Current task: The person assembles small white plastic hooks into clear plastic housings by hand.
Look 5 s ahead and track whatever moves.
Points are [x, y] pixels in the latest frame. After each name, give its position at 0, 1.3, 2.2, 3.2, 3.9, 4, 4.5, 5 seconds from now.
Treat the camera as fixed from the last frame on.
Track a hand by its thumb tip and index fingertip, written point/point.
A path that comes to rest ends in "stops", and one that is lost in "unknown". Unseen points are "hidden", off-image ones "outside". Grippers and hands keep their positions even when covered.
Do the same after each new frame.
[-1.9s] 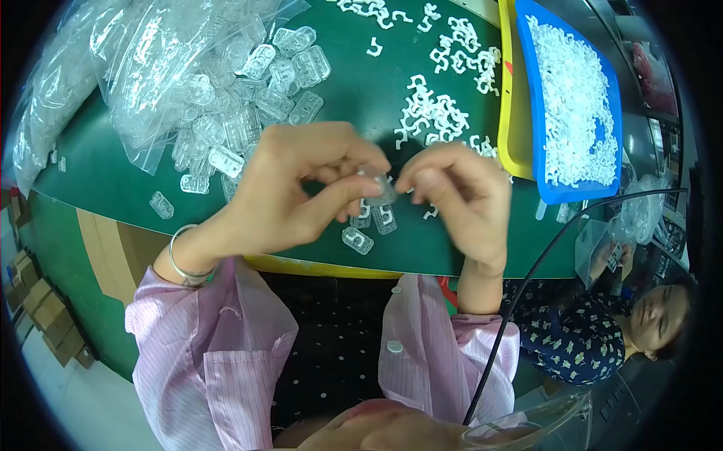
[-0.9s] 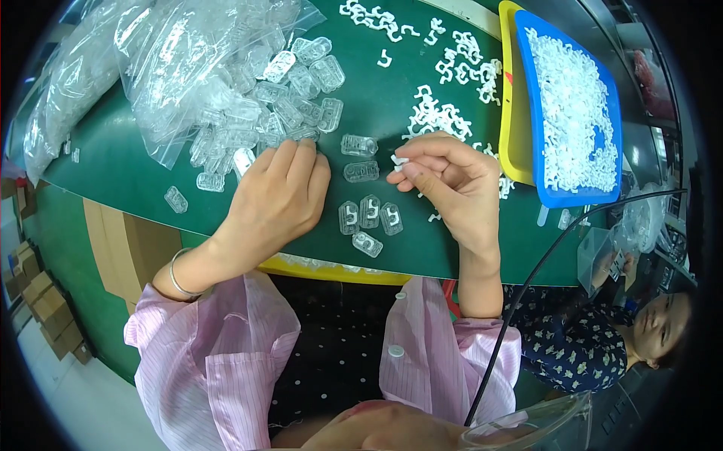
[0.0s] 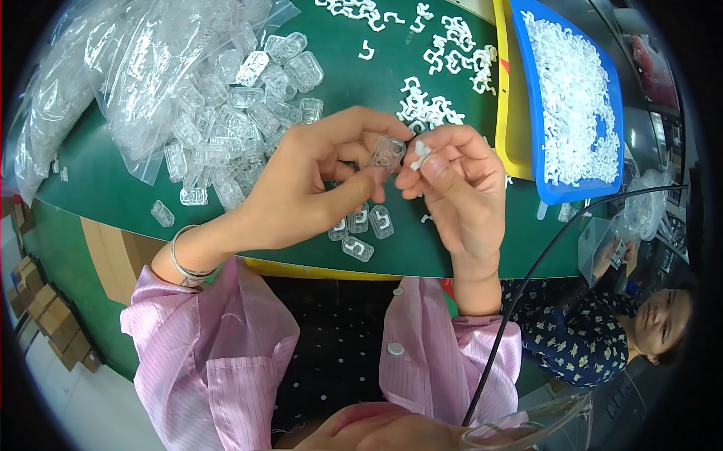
clear plastic housing: [387, 156] [382, 162] hidden [315, 224] stops
clear plastic housing: hidden hidden hidden [400, 144] [399, 148] [403, 150] [386, 148] [395, 158]
white plastic hook: [420, 154] [389, 177] hidden hidden hidden hidden hidden hidden
white plastic hook: hidden hidden hidden [438, 148] [420, 152] [412, 151] [426, 154] [400, 159]
left hand: [370, 183]/[401, 143] [382, 160]/[395, 148] [345, 193]/[362, 164] [384, 156]/[406, 117] [393, 164]/[408, 126] [395, 152]/[416, 125] [386, 157]/[392, 110] [393, 170]/[408, 142]
right hand: [432, 160]/[426, 146] [391, 164]/[399, 159] [408, 162]/[403, 146] [449, 153]/[445, 139] [431, 154]/[432, 138] [429, 157]/[427, 141] [434, 158]/[435, 145] [416, 169]/[420, 158]

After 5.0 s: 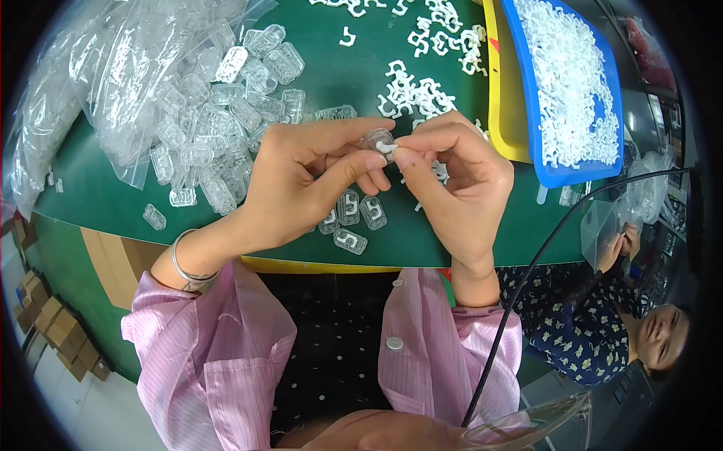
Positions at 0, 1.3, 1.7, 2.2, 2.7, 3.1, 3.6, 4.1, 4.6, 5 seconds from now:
clear plastic housing: [378, 145] hidden [343, 182] stops
clear plastic housing: [155, 216] [155, 216] [155, 216] [271, 185] [350, 131] [360, 125] [369, 153] [372, 146] [370, 147] [362, 165]
white plastic hook: [386, 147] hidden [354, 173] stops
white plastic hook: hidden hidden hidden [421, 150] [386, 141] [393, 156] [411, 137] [376, 150] [373, 147] hidden
left hand: [376, 158]/[391, 128] [345, 182]/[346, 152] [159, 229]/[137, 219] [266, 215]/[268, 157] [352, 137]/[371, 98] [352, 142]/[375, 103] [356, 132]/[380, 133] [357, 145]/[368, 122] [357, 147]/[364, 129] [350, 168]/[359, 152]
right hand: [402, 156]/[404, 143] [422, 193]/[403, 172] [421, 177]/[413, 166] [432, 144]/[414, 134] [398, 139]/[387, 129] [406, 148]/[392, 140] [426, 131]/[408, 118] [380, 157]/[390, 147] [377, 144]/[395, 130] [360, 178]/[375, 168]

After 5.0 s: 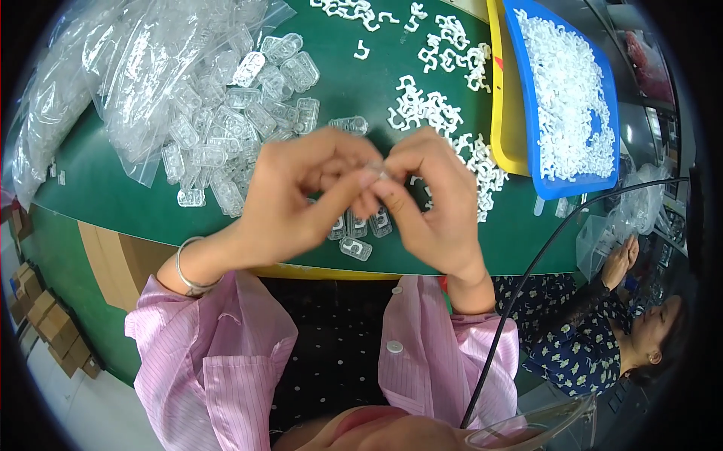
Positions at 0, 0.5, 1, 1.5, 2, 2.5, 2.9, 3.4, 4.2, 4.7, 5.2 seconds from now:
clear plastic housing: [376, 173] [359, 185] [343, 197] stops
clear plastic housing: [348, 126] [348, 126] [368, 134] [394, 144] [382, 154] [318, 181] [326, 187] stops
clear plastic housing: [306, 115] [306, 115] [306, 115] [306, 115] [306, 115] [306, 115] [310, 109] [315, 101] [361, 109] [384, 163] [367, 128]
white plastic hook: hidden hidden [408, 98] [400, 149] [385, 154] [352, 172] [327, 187] stops
white plastic hook: hidden hidden hidden hidden hidden hidden hidden hidden [406, 85] [413, 136] [412, 142]
left hand: [366, 174]/[376, 159] [338, 204]/[345, 172] [352, 140]/[358, 113] [378, 149]/[391, 114] [376, 156]/[383, 135] [314, 187]/[325, 167] [291, 124]/[294, 115] [317, 114]/[319, 99] [349, 116]/[367, 85] [379, 145]/[402, 136] [351, 99]/[383, 116]
right hand: [374, 184]/[389, 175] [417, 83]/[420, 70] [416, 95]/[417, 87] [412, 159]/[419, 147] [381, 163]/[399, 150] [447, 112]/[441, 97] [439, 93]/[423, 80] [411, 99]/[418, 93] [415, 94]/[421, 79] [421, 135]/[407, 128] [415, 150]/[410, 135]

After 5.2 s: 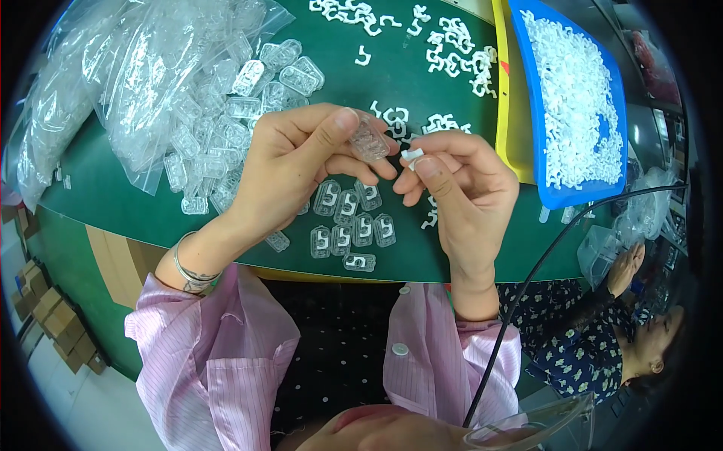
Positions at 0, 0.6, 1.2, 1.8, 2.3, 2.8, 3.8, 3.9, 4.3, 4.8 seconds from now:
clear plastic housing: [367, 140] [382, 153] [391, 202] [398, 243] stops
clear plastic housing: hidden hidden hidden hidden [384, 156] [382, 153] [375, 171] [369, 179] [388, 200] [411, 226]
white plastic hook: [412, 156] [387, 158] [395, 205] [400, 245] stops
white plastic hook: hidden hidden hidden [411, 105] [436, 156] [415, 160] [377, 172] [371, 180] [391, 201] [414, 227]
left hand: [350, 112]/[384, 127] [371, 156]/[389, 147] [379, 257]/[380, 244] [302, 141]/[312, 117] [386, 174]/[394, 149] [365, 162]/[382, 135] [380, 179]/[389, 165] [375, 192]/[382, 176] [397, 215]/[417, 183] [315, 57]/[318, 51]
right hand: [416, 163]/[411, 147] [387, 167]/[399, 158] [401, 133]/[395, 110] [416, 104]/[410, 100] [444, 153]/[426, 142] [419, 171]/[416, 152] [393, 175]/[402, 176] [398, 182]/[407, 187] outside/[496, 437] [519, 439]/[525, 430]

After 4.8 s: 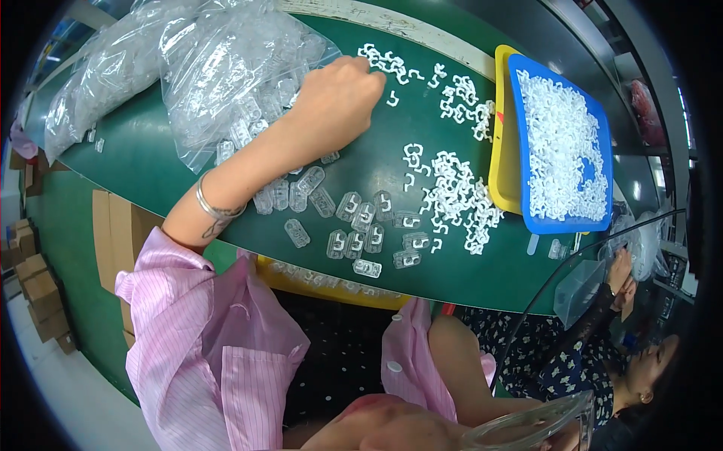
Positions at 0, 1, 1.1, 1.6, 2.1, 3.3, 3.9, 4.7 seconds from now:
clear plastic housing: [322, 202] hidden hidden [379, 159] [375, 138] [396, 190] [408, 188] [381, 206]
white plastic hook: hidden hidden hidden hidden [445, 156] [397, 193] [406, 185] hidden
left hand: [358, 95]/[362, 91] [313, 220]/[326, 205] [310, 216]/[326, 199] [382, 174]/[395, 141] [382, 145]/[384, 128] [381, 182]/[401, 175] [388, 184]/[405, 171] [377, 208]/[383, 196]
right hand: [520, 415]/[524, 406] [443, 212]/[440, 201] [436, 180]/[431, 170] [421, 158]/[417, 150] [457, 170]/[450, 160] [406, 202]/[410, 175] [407, 196]/[416, 177] [459, 212]/[458, 206]

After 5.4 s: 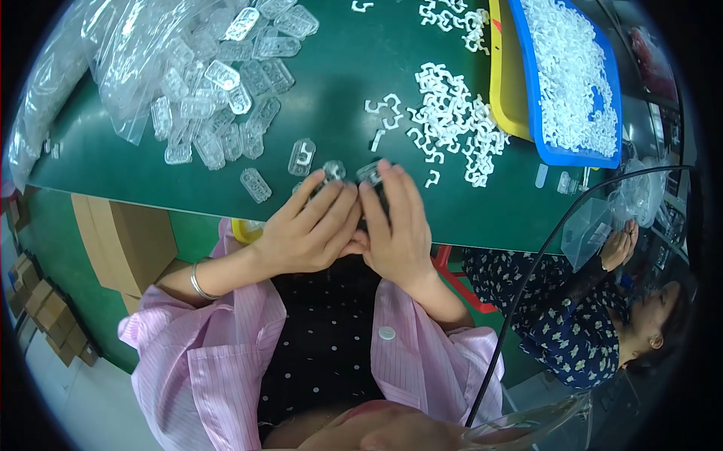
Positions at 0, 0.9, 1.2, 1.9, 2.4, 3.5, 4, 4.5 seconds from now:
clear plastic housing: [255, 185] [255, 185] [255, 185] [362, 62] [370, 75] [378, 91] [385, 101] [379, 102]
white plastic hook: [377, 139] [377, 139] [389, 127] [438, 81] [428, 74] [376, 104] [405, 97] [386, 93]
left hand: [360, 239]/[355, 198] [329, 243]/[341, 230] [285, 250]/[294, 248] [354, 74]/[364, 68] [371, 83]/[381, 63] [359, 83]/[376, 69] [368, 99]/[386, 80] [364, 84]/[389, 84]
right hand: [353, 218]/[371, 181] [403, 176]/[392, 144] [395, 157]/[383, 138] [451, 92]/[450, 67] [435, 84]/[428, 64] [387, 112]/[396, 100] [409, 110]/[421, 94] [403, 132]/[397, 107]

